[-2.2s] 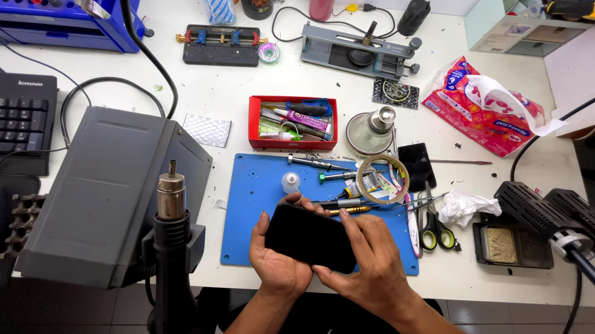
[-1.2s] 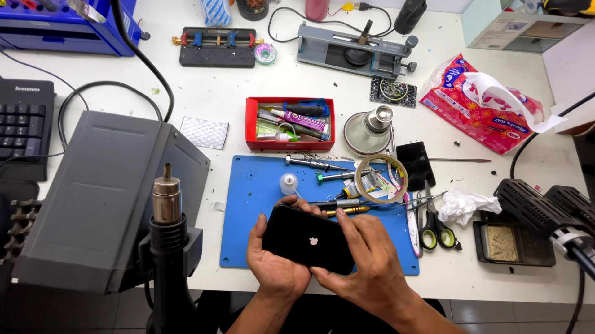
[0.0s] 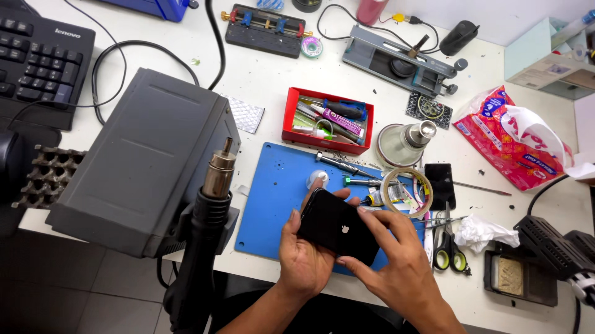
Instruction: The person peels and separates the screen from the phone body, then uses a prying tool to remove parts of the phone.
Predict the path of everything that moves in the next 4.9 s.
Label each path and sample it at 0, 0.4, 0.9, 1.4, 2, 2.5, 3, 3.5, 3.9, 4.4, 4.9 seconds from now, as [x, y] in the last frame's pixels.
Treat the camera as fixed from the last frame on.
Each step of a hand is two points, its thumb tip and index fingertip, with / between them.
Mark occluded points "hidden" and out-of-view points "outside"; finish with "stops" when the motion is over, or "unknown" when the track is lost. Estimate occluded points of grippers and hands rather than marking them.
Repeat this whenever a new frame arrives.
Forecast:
black smartphone: [339, 228] [340, 231] [343, 233] [342, 233] [336, 239] [335, 239] [348, 234] [350, 243] [355, 238] [348, 225] [352, 220]
left hand: [294, 209]/[322, 180] [297, 215]/[318, 180] [303, 219]/[324, 183] [319, 218]/[324, 183] [314, 221]/[320, 190] [304, 225]/[315, 194] [314, 228]/[322, 213] [323, 230]/[327, 216] [322, 232]/[322, 215] [310, 218]/[314, 208] [312, 213]/[315, 191]
right hand: [341, 257]/[358, 209] [346, 263]/[351, 220] [348, 264]/[349, 222] [348, 264]/[348, 222] [337, 272]/[339, 228] [355, 239]/[363, 211] [379, 231]/[376, 222] [373, 240]/[377, 213] [373, 233]/[369, 232] [381, 242]/[379, 233] [390, 236]/[387, 213]

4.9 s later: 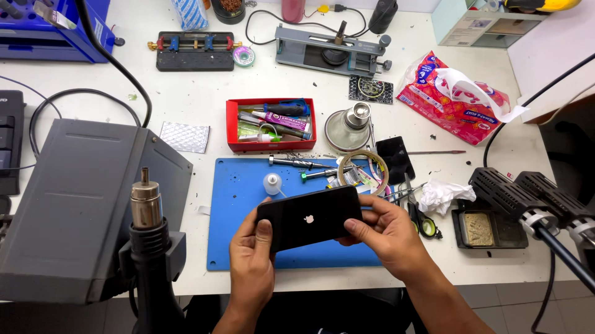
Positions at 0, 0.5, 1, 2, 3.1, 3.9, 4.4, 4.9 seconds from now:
black smartphone: [310, 218] [324, 239] [308, 250] [296, 248] [319, 245] [305, 230] [296, 231] [307, 238]
left hand: [266, 221]/[270, 198] [306, 264]/[305, 248] [301, 262]/[298, 234] [291, 260]/[282, 244] [290, 268]/[282, 260] [294, 249]/[259, 196] [277, 223]/[259, 187] [302, 236]/[277, 193]
right hand: [348, 224]/[343, 202] [360, 228]/[351, 210] [309, 248]/[308, 241] [303, 248]/[302, 247] [352, 247]/[353, 236] [327, 251]/[337, 244] [334, 264]/[327, 255] [306, 225]/[298, 222]

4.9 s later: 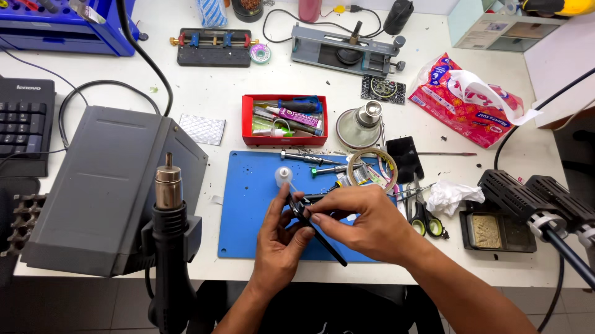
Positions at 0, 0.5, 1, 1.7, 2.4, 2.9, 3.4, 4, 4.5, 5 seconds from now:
black smartphone: [315, 230] [317, 230] [318, 235] [314, 233] [315, 230] [309, 225] [330, 208] [345, 210] [322, 212] [324, 206]
left hand: [310, 229]/[287, 187] [318, 233]/[296, 187] [315, 235]/[298, 192] [307, 230]/[294, 190] [310, 233]/[296, 189] [293, 232]/[283, 185] [329, 233]/[333, 192] [312, 229]/[271, 182] [344, 235]/[266, 173] [353, 244]/[294, 172]
right hand: [314, 217]/[307, 214] [313, 220]/[304, 219] [314, 232]/[306, 225] [318, 230]/[308, 227] [330, 255]/[332, 243] [324, 271]/[325, 199] [318, 253]/[346, 174] [358, 220]/[365, 206] [345, 241]/[327, 205] [361, 233]/[333, 200]

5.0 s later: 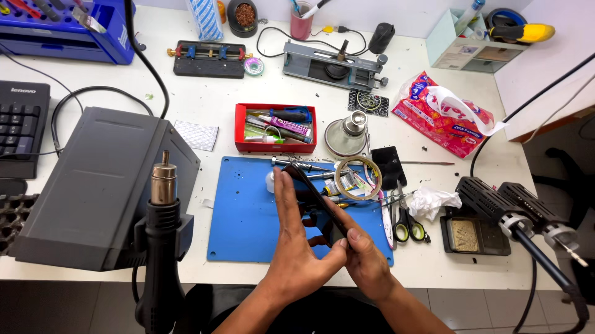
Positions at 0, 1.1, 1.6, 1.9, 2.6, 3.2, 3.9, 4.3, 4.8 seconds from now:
black smartphone: [314, 205] [322, 201] [325, 202] [332, 211] [334, 216] [332, 213] stops
left hand: [342, 240]/[287, 172] [346, 238]/[288, 167] [353, 235]/[286, 173] [303, 194]/[300, 170] [300, 205]/[299, 197] [294, 214]/[294, 205] [294, 218]/[293, 204] [291, 221]/[291, 203] [297, 224]/[293, 200]
right hand: [350, 230]/[323, 201] [361, 228]/[339, 200] [366, 225]/[346, 200] [375, 216]/[339, 199] [372, 197]/[336, 203] [368, 181]/[336, 197] [368, 179]/[338, 190] stops

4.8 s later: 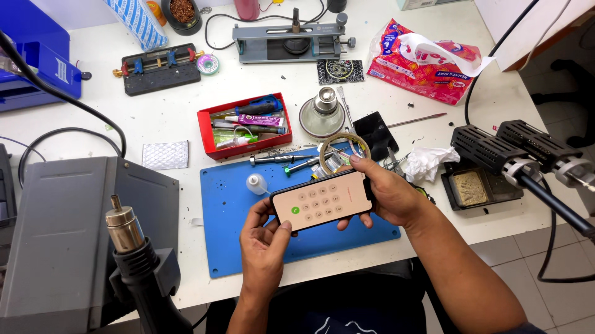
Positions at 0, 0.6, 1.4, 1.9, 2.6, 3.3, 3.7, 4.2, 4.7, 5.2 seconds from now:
black smartphone: [323, 200] [323, 200] [323, 201] [325, 203] [323, 203] [322, 204] [320, 204] [308, 203] [283, 225] [281, 221]
left hand: [287, 224]/[278, 199] [285, 228]/[280, 199] [266, 213]/[283, 218] [272, 215]/[278, 219] [257, 214]/[272, 220] [256, 218]/[253, 205] [279, 225]/[276, 205] [286, 229]/[256, 197] [275, 227]/[236, 198] [275, 217]/[230, 189]
right hand: [352, 157]/[322, 179] [354, 157]/[328, 182] [353, 153]/[326, 184] [351, 153]/[330, 191] [351, 154]/[329, 191] [349, 154]/[329, 191] [345, 154]/[330, 186] [356, 183]/[315, 200] [333, 243]/[297, 224] [332, 239]/[310, 224]

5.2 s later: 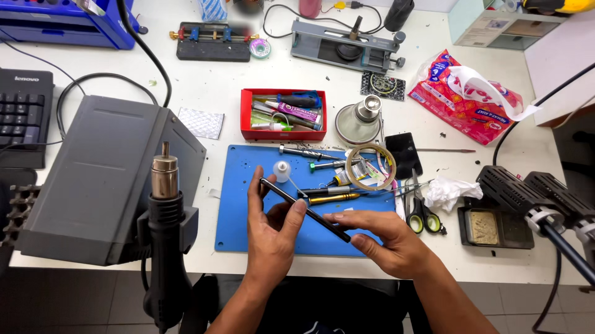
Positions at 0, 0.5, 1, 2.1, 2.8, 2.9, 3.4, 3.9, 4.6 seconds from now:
black smartphone: [305, 211] [298, 215] [299, 217] [324, 220] [338, 211] [338, 211] [347, 204] [351, 208] [325, 204]
left hand: [301, 205]/[261, 168] [289, 220]/[254, 203] [288, 225]/[265, 208] [311, 234]/[320, 215] [316, 230]/[329, 210] [315, 230]/[329, 209] [320, 228]/[336, 206] [334, 228]/[335, 193] [329, 211]/[314, 174]
right hand: [352, 239]/[334, 220] [350, 220]/[339, 209] [347, 215]/[333, 197] [358, 207]/[352, 191] [351, 207]/[374, 162] [348, 208]/[375, 164] [336, 225]/[354, 179] [334, 249]/[366, 175] [343, 262]/[339, 189]

